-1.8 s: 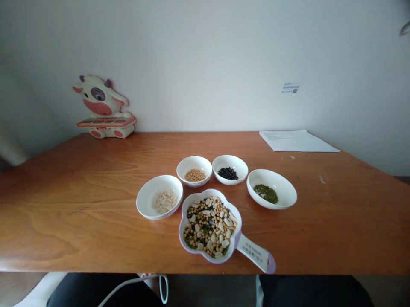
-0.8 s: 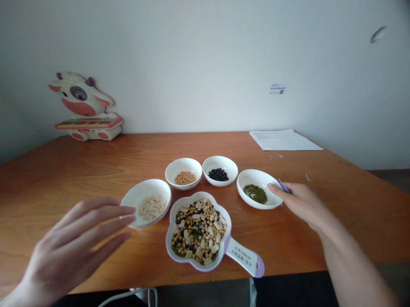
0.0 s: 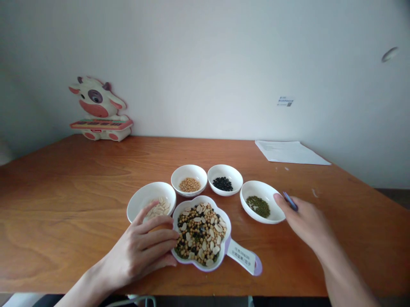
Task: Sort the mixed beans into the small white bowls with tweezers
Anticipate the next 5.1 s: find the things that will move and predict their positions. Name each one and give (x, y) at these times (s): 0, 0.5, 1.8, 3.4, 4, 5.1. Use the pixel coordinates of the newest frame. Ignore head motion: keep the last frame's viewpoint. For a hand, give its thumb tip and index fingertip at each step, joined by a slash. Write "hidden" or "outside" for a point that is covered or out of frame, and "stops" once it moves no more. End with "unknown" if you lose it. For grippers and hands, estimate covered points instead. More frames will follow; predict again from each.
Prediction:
wide white bowl: (151, 202) (151, 202) (151, 202) (151, 202) (139, 204) (154, 194)
wide white bowl: (263, 202) (264, 201) (264, 201) (264, 201) (262, 193) (204, 206)
lavender tweezers: (290, 202) (211, 224) (223, 205) (295, 198) (294, 194) (228, 226)
left hand: (175, 251)/(180, 245) (199, 228)/(205, 219) (213, 269)/(214, 245) (139, 197)/(135, 188) (128, 213)/(135, 209) (150, 204)/(148, 195)
right hand: (278, 197)/(281, 208) (207, 226)/(202, 225) (222, 206)/(219, 210) (279, 195)/(285, 202) (278, 195)/(282, 208) (231, 210)/(222, 195)

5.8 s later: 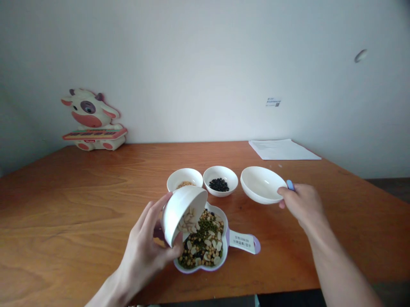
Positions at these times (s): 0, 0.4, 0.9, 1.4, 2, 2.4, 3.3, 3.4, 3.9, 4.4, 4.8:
wide white bowl: (184, 214) (205, 227) (200, 233) (145, 203) (136, 204) (131, 207) (126, 207) stops
small white bowl: (185, 179) (185, 179) (185, 179) (185, 179) (185, 179) (185, 179) (185, 179) (185, 179) (182, 182) (194, 204) (199, 197)
small white bowl: (220, 181) (220, 181) (220, 181) (219, 181) (212, 193) (204, 208) (219, 176) stops
lavender tweezers: (290, 186) (284, 189) (268, 185) (227, 184) (226, 200) (225, 219) (238, 165) (236, 164) (229, 180) (220, 202) (208, 228)
left hand: (177, 231)/(170, 197) (179, 234)/(190, 210) (179, 232)/(179, 207) (149, 210)/(134, 190) (138, 212)/(137, 208) (133, 211)/(132, 209) (157, 174)/(155, 168) (175, 174)/(172, 171) (176, 177)/(174, 177) (178, 194)/(192, 184) (187, 203)/(197, 186)
right hand: (280, 191)/(279, 200) (276, 196)/(275, 206) (258, 182)/(260, 175) (223, 188)/(226, 194) unknown

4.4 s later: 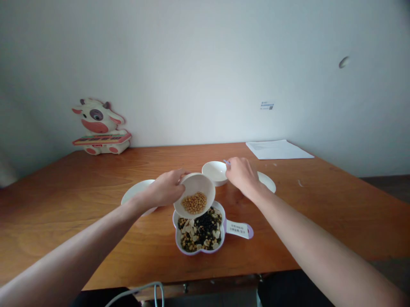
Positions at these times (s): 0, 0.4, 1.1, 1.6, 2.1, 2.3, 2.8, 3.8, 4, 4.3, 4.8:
small white bowl: (194, 195) (198, 189) (194, 186) (196, 187) (184, 177) (186, 179) (185, 180) stops
lavender tweezers: (217, 194) (207, 215) (214, 221) (217, 214) (235, 195) (231, 203) (225, 199) (209, 215) (221, 201) (201, 210) (195, 216)
left hand: (180, 188)/(193, 180) (188, 195)/(197, 181) (188, 192)/(190, 172) (190, 193)/(194, 174) (178, 171)/(176, 167) (181, 176)/(178, 176) (178, 183)/(174, 181) unknown

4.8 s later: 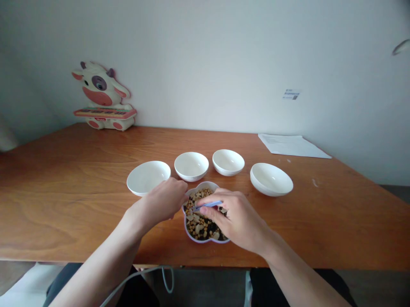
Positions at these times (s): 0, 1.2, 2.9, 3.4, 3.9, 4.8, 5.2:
wide white bowl: (272, 179) (272, 179) (272, 179) (272, 179) (272, 179) (262, 183) (259, 186)
lavender tweezers: (209, 205) (226, 203) (230, 205) (234, 193) (271, 172) (256, 193) (260, 186)
right hand: (203, 208)/(197, 209) (222, 204)/(221, 214) (224, 204)/(227, 216) (229, 193)/(227, 201) (271, 177)/(262, 175) (253, 192)/(255, 201) (254, 184)/(249, 191)

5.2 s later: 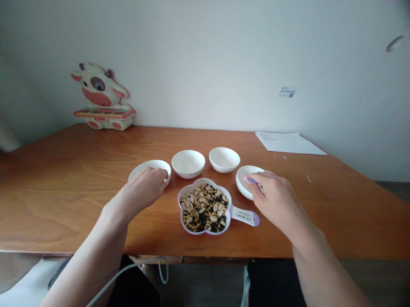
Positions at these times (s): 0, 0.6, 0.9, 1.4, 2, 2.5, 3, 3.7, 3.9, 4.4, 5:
wide white bowl: (251, 181) (250, 171) stops
lavender tweezers: (252, 181) (223, 181) (225, 182) (224, 177) (217, 184) (216, 185) (214, 188) (166, 163) (173, 163) (219, 181) (220, 185)
pale flat seed: hidden hidden hidden hidden (202, 192) (202, 192) (202, 194) (162, 175) (159, 179) (151, 187) (151, 187)
left hand: (164, 180)/(163, 189) (196, 196)/(205, 191) (198, 197)/(207, 197) (187, 207)/(198, 201) (196, 218)/(207, 207) stops
right hand: (247, 179)/(242, 185) (214, 175)/(224, 192) (217, 183)/(216, 190) (221, 178)/(218, 178) (214, 186)/(212, 188) (212, 188)/(206, 185) (211, 188)/(204, 188) (161, 160)/(158, 163) (168, 162)/(166, 165) (216, 181)/(214, 183) (218, 185)/(216, 188)

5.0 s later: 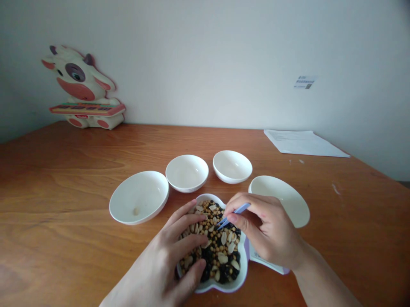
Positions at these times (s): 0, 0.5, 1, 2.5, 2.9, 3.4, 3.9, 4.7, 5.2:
lavender tweezers: (233, 216) (233, 216) (240, 200) (226, 203) (225, 205) (228, 199) (213, 167) (229, 205) (225, 208)
black bean: hidden (217, 229) (214, 213) (194, 176) stops
black bean: hidden hidden hidden hidden (220, 223) (216, 220) (197, 180) (186, 177) (186, 177)
left hand: (198, 260)/(212, 245) (198, 261)/(211, 246) (198, 261)/(211, 247) (194, 255)/(210, 240) stops
right hand: (231, 215)/(228, 220) (229, 214)/(225, 220) (236, 198)/(233, 201) (221, 201)/(224, 210) (220, 202)/(222, 213) (224, 195)/(224, 204) (209, 163)/(207, 165) (222, 202)/(225, 210) (218, 205)/(221, 216)

